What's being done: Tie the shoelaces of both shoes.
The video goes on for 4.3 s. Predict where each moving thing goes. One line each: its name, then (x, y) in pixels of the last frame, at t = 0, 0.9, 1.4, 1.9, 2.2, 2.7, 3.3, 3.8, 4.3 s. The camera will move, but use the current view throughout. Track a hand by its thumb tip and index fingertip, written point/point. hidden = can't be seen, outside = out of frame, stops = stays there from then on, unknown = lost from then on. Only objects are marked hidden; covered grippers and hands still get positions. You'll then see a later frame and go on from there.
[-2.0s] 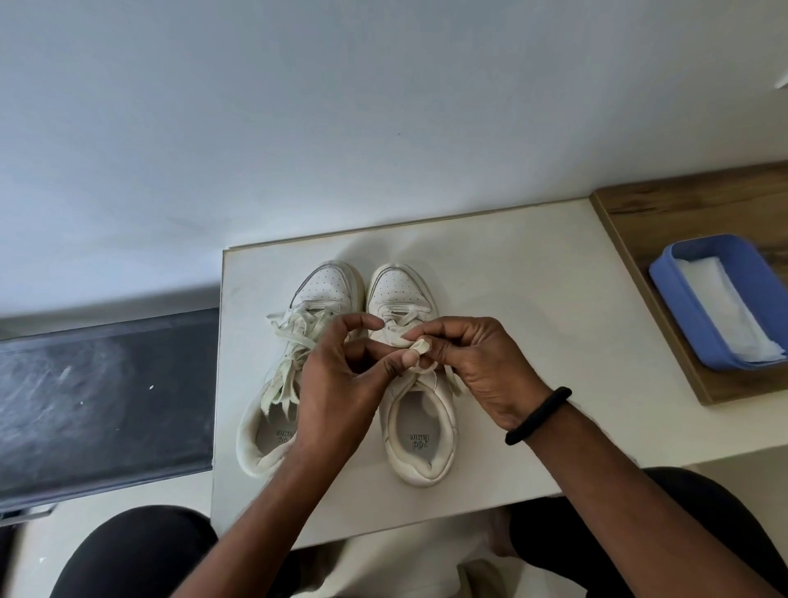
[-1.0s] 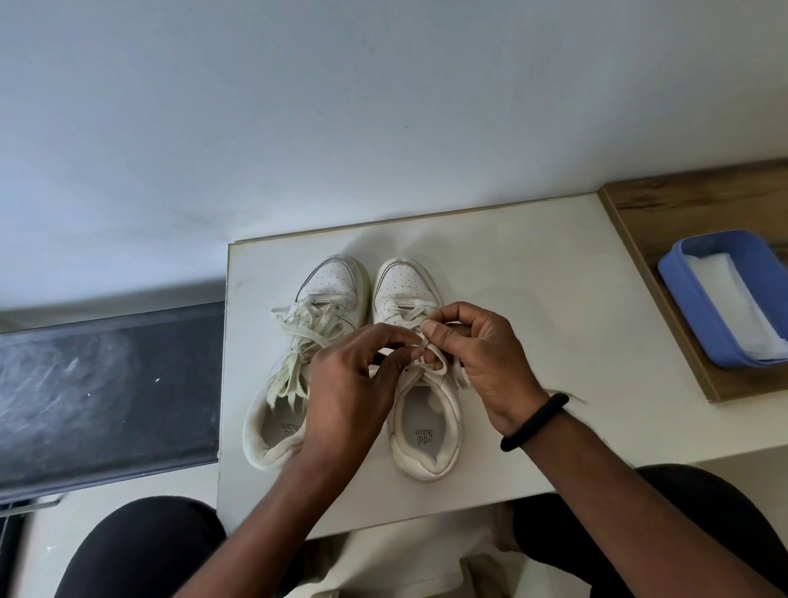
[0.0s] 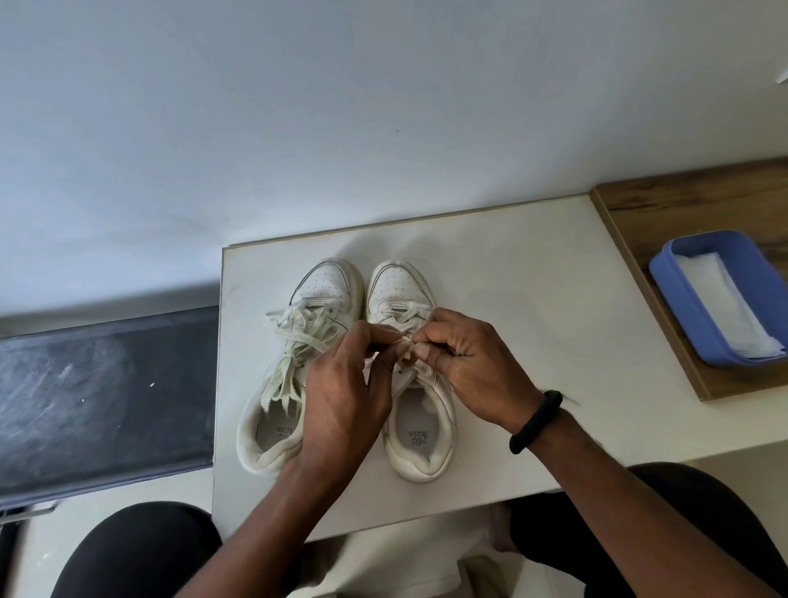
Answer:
white shoelace: (408, 344) (405, 346) (413, 361) (418, 369) (422, 370) (421, 371) (419, 371) (419, 370) (434, 378)
left hand: (397, 341)/(389, 341) (397, 336)/(392, 342) (380, 340)/(376, 348) (375, 357)/(365, 355) (370, 357)/(362, 355) (376, 353)/(384, 344) (368, 359)/(369, 365) (355, 362)/(358, 370) (422, 371)/(419, 354)
right hand: (415, 347)/(406, 354) (402, 355)/(413, 342) (440, 370)/(450, 375) (458, 379)/(468, 385) (470, 381)/(477, 386) (469, 381)/(468, 383) (451, 375)/(458, 387) (461, 377)/(474, 391) (464, 376)/(450, 358)

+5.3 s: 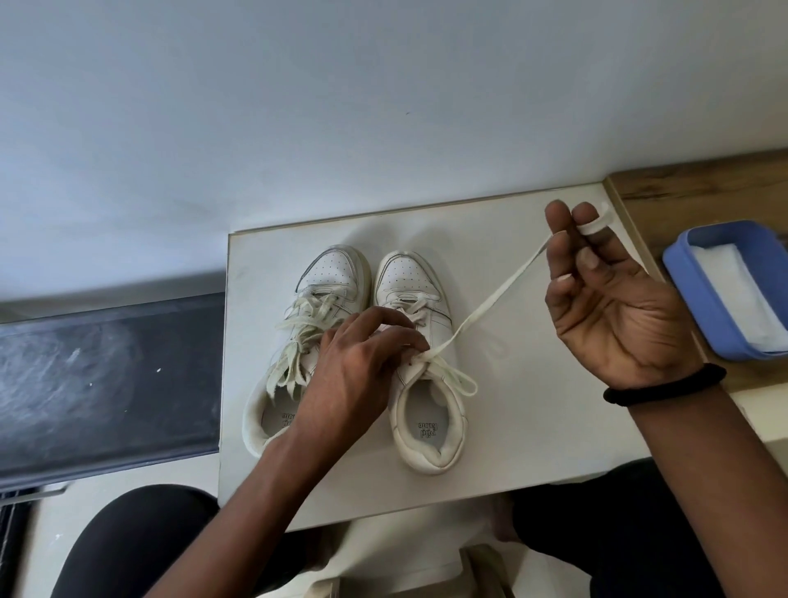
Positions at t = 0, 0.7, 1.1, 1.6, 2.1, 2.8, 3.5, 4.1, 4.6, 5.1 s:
white shoelace: (436, 355) (425, 368) (425, 363) (425, 362) (423, 359) (421, 356) (419, 354) stops
left hand: (407, 347)/(421, 345) (405, 356)/(426, 342) (413, 351)/(417, 345) (408, 352)/(425, 341) (410, 346)/(416, 346) (405, 351)/(416, 339) (401, 341)/(406, 342) (403, 340)/(406, 347) (341, 324)/(358, 325) (301, 331)/(324, 314)
right hand: (568, 253)/(561, 210) (443, 370)/(438, 375) (424, 378)/(441, 381) (422, 381)/(444, 379) (419, 367)/(435, 377) (410, 355)/(435, 352) (422, 359)/(428, 353) (417, 367)/(425, 353) (426, 374)/(424, 349) (431, 374)/(430, 339)

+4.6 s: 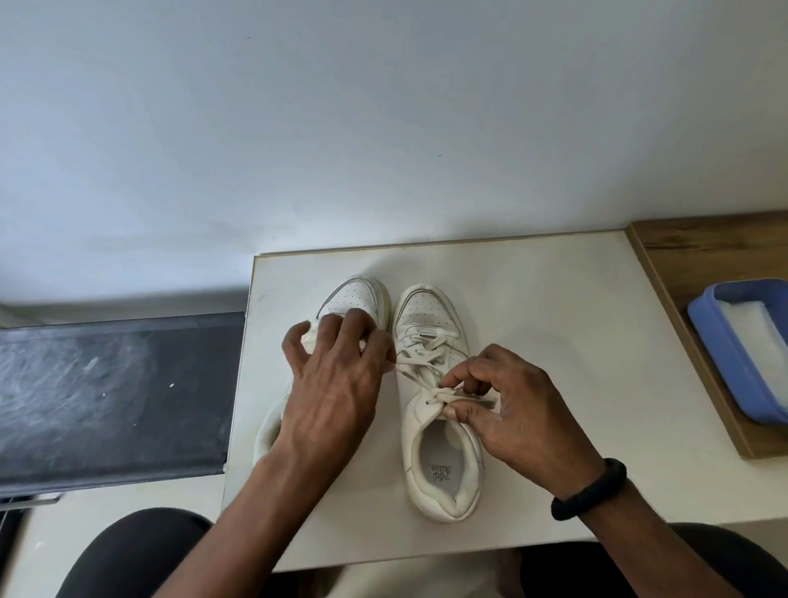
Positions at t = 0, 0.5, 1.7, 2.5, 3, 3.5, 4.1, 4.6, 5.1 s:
white shoelace: (437, 391) (435, 389) (448, 401) (440, 393) (444, 388) (444, 392) (454, 397) (450, 395) (446, 394)
left hand: (360, 356)/(377, 358) (320, 359)/(343, 344) (429, 393)/(443, 380) (360, 364)/(384, 344) (360, 340)/(372, 319) (414, 357)/(410, 357) (452, 402)/(434, 381) (441, 395)/(437, 394) (435, 389)/(433, 391)
right hand: (443, 414)/(443, 388) (448, 414)/(449, 379) (472, 427)/(497, 426) (449, 366)/(466, 377) (476, 355)/(471, 349) (576, 299)/(576, 271) (545, 275)/(516, 269) (456, 370)/(443, 371) (449, 374)/(437, 374)

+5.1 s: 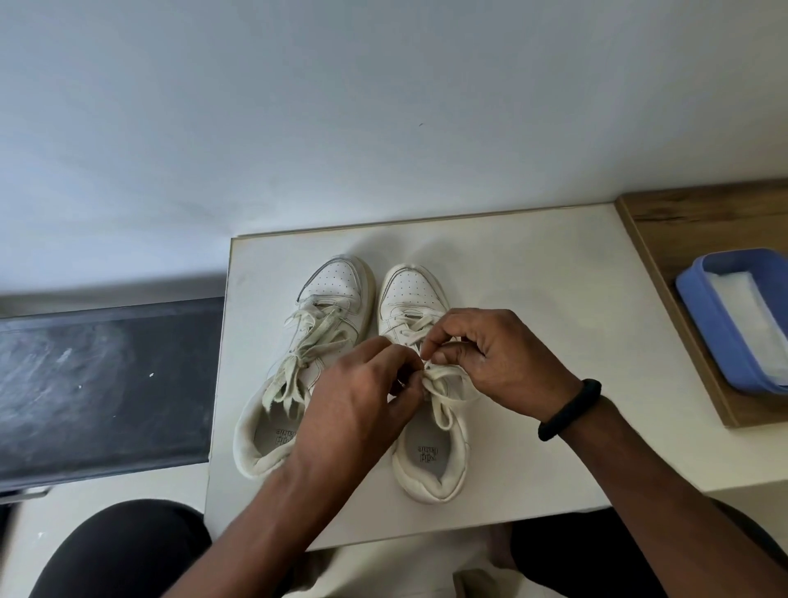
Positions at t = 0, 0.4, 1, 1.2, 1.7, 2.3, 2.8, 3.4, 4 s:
left hand: (420, 370)/(419, 372) (419, 362)/(409, 368) (412, 367)/(410, 364) (414, 366)/(413, 364) (415, 366)/(408, 366) (413, 364)/(418, 353) (415, 369)/(424, 346) (402, 349)/(400, 342) (418, 369)/(451, 368)
right hand: (435, 354)/(422, 354) (433, 357)/(421, 359) (427, 361)/(420, 362) (427, 362)/(421, 357) (432, 353)/(417, 345) (409, 382)/(432, 380) (433, 461)/(450, 467) (438, 463)/(469, 467) (434, 427)/(451, 405)

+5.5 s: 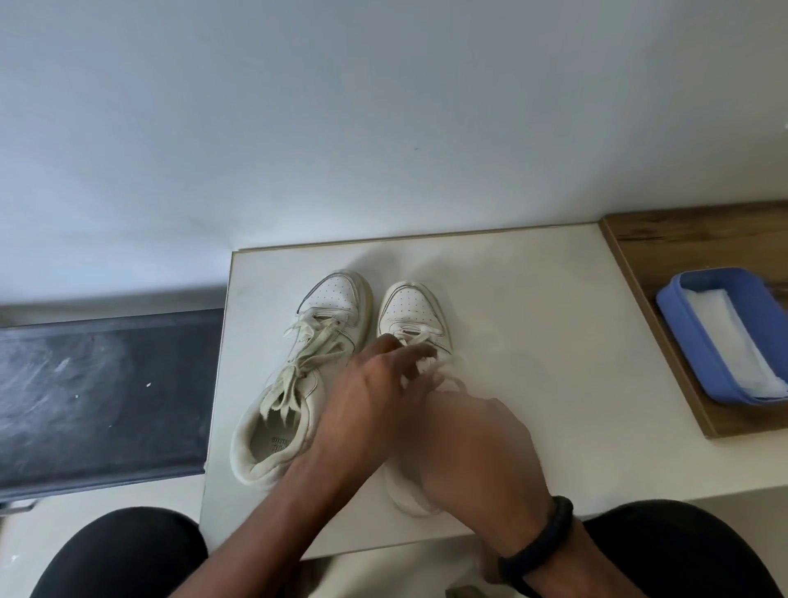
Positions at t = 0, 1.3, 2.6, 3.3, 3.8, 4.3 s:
white shoelace: (426, 382) (421, 398) (416, 382) (409, 383) (417, 393) (418, 397)
left hand: (438, 369)/(438, 355) (415, 407)/(395, 428) (410, 329)/(410, 335) (357, 350)/(387, 337) (413, 366)/(447, 353) (412, 379)/(415, 378)
right hand: (415, 434)/(424, 434) (409, 422)/(423, 428) (411, 410)/(427, 432) (417, 418)/(442, 446) (412, 413)/(436, 414) (420, 410)/(426, 408)

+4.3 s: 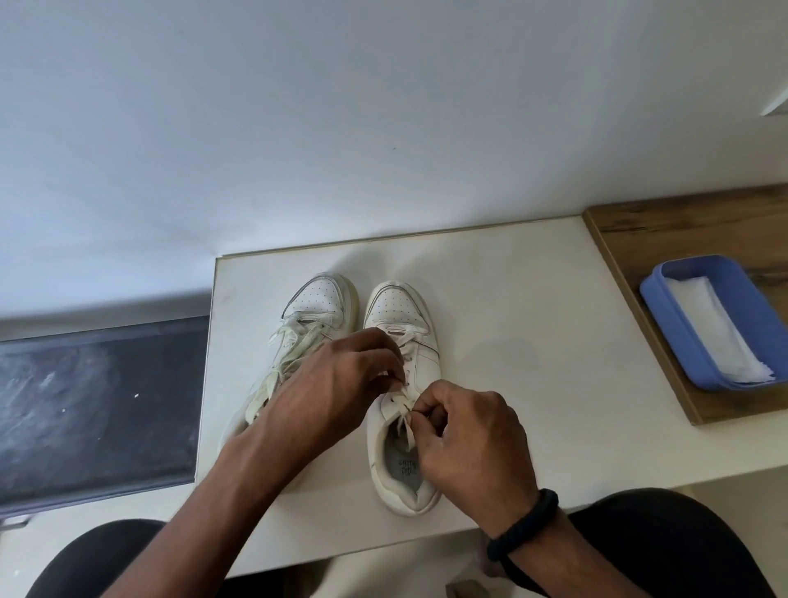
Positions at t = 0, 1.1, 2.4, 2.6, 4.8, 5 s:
white sneaker (left foot): (286, 379) (286, 379) (294, 399) (314, 411) hidden hidden
white shoelace: (404, 397) (401, 392) (399, 377) (395, 370) hidden hidden
left hand: (397, 380)/(400, 379) (379, 371)/(389, 355) (283, 462)/(270, 386) (313, 476)/(293, 399) unknown
right hand: (405, 411)/(412, 409) (412, 405)/(408, 391) (418, 424)/(427, 371) (423, 414)/(424, 363) unknown

